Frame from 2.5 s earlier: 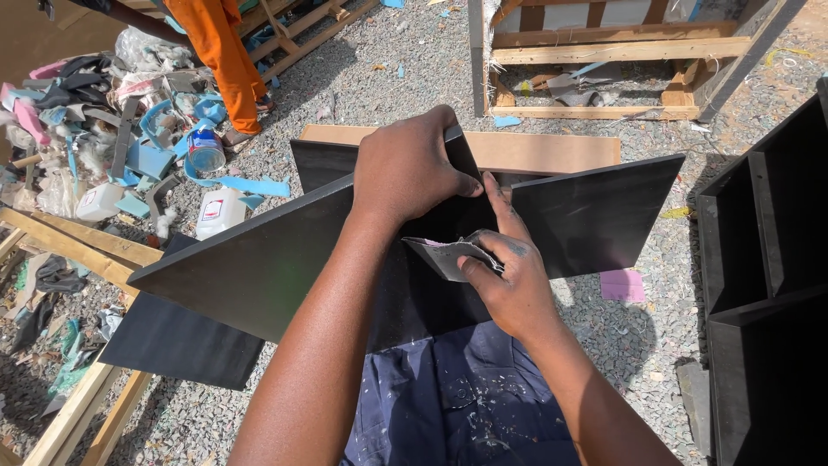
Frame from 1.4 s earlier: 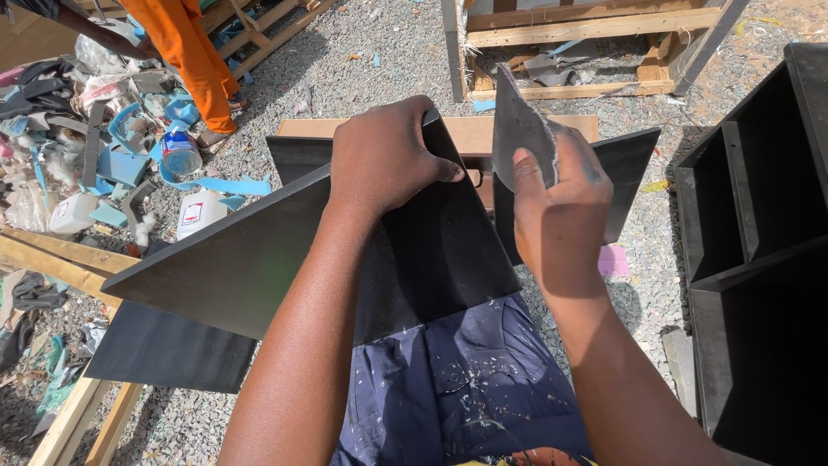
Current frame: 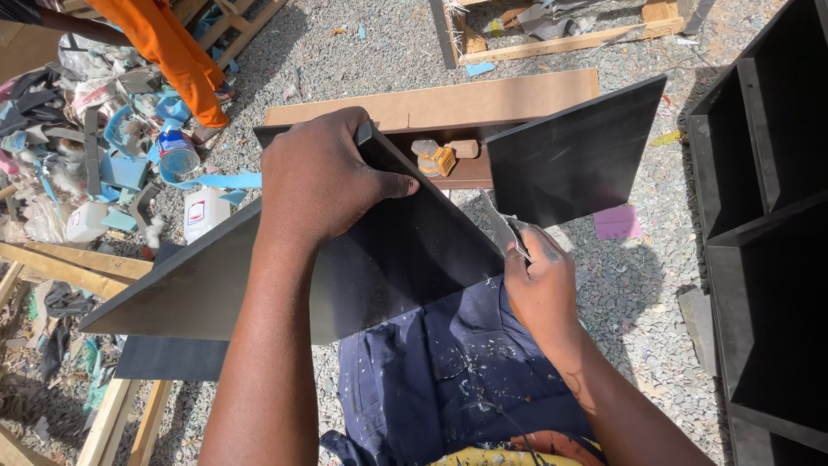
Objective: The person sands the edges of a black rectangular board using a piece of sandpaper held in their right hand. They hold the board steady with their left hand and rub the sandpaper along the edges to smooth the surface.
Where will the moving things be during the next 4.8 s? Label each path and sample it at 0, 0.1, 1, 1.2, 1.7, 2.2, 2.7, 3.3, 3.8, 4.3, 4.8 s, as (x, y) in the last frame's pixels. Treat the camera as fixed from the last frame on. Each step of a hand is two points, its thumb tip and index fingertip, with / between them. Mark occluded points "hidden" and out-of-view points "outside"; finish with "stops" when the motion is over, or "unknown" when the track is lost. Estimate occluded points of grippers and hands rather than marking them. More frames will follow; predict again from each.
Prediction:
black rectangular board: (304, 259) (309, 256) (293, 255) (282, 256) (286, 254) (298, 248) (295, 270) (333, 245) (325, 236) (316, 243) (318, 241)
gray piece of sandpaper: (506, 229) (494, 222) (385, 153) (376, 139) (415, 178) (451, 177) (484, 209) (543, 216) (522, 241) (541, 274) (456, 254)
left hand: (402, 182)/(370, 156) (409, 188)/(375, 164) (385, 170)/(366, 165) (396, 178)/(364, 161) (398, 191)/(365, 164) (424, 185)/(389, 167) (449, 182)/(395, 171) (465, 140)/(415, 93) (440, 138)/(401, 95) (432, 134)/(393, 101) (444, 135)/(405, 92)
right hand: (520, 245)/(509, 242) (499, 229)/(494, 223) (436, 173)/(398, 157) (390, 156)/(385, 151) (431, 208)/(415, 182) (456, 189)/(442, 179) (455, 223)/(461, 210) (547, 226)/(541, 224) (523, 244)/(528, 250) (547, 263)/(554, 250) (464, 245)/(470, 260)

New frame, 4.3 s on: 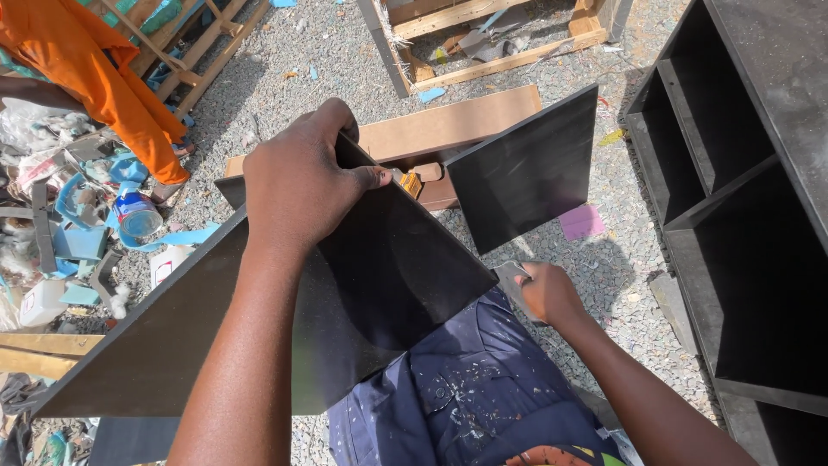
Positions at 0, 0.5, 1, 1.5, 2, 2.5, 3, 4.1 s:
black rectangular board: (287, 295) (289, 293) (281, 291) (285, 289) (282, 288) (275, 290) (280, 281) (272, 281)
gray piece of sandpaper: (515, 287) (427, 284) (365, 251) (479, 318) (530, 251) (480, 251) (451, 229) (439, 257)
left hand: (387, 175)/(345, 150) (398, 175)/(355, 141) (384, 174)/(362, 100) (397, 182)/(358, 121) (396, 210)/(363, 149) (385, 202)/(354, 156) (386, 197)/(353, 158) (395, 197)/(353, 145)
right hand: (518, 276)/(524, 262) (434, 275)/(442, 287) (380, 241)/(403, 244) (482, 297)/(477, 253) (535, 241)/(548, 247) (482, 255)/(477, 249) (457, 248)/(468, 268) (449, 269)/(457, 255)

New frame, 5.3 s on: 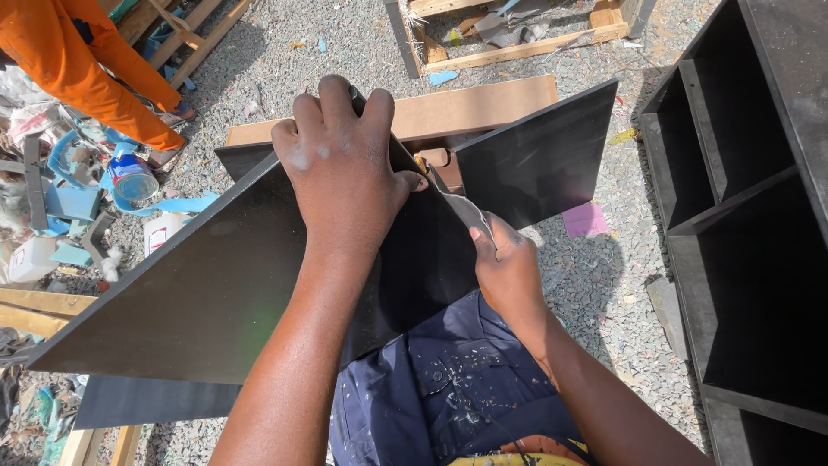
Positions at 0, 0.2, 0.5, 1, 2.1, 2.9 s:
black rectangular board: (282, 259) (289, 257) (300, 251) (300, 253) (287, 258) (254, 304)
gray piece of sandpaper: (463, 210) (521, 288) (502, 280) (425, 270) (458, 282) (343, 230)
left hand: (411, 175)/(374, 118) (414, 184)/(368, 125) (421, 174)/(378, 109) (412, 179)/(370, 117) (401, 184)/(378, 103) (315, 133)/(335, 80)
right hand: (479, 231)/(466, 219) (541, 296)/(542, 280) (519, 275)/(512, 273) (448, 265)/(453, 270) (477, 283)/(476, 242) (372, 220)/(379, 224)

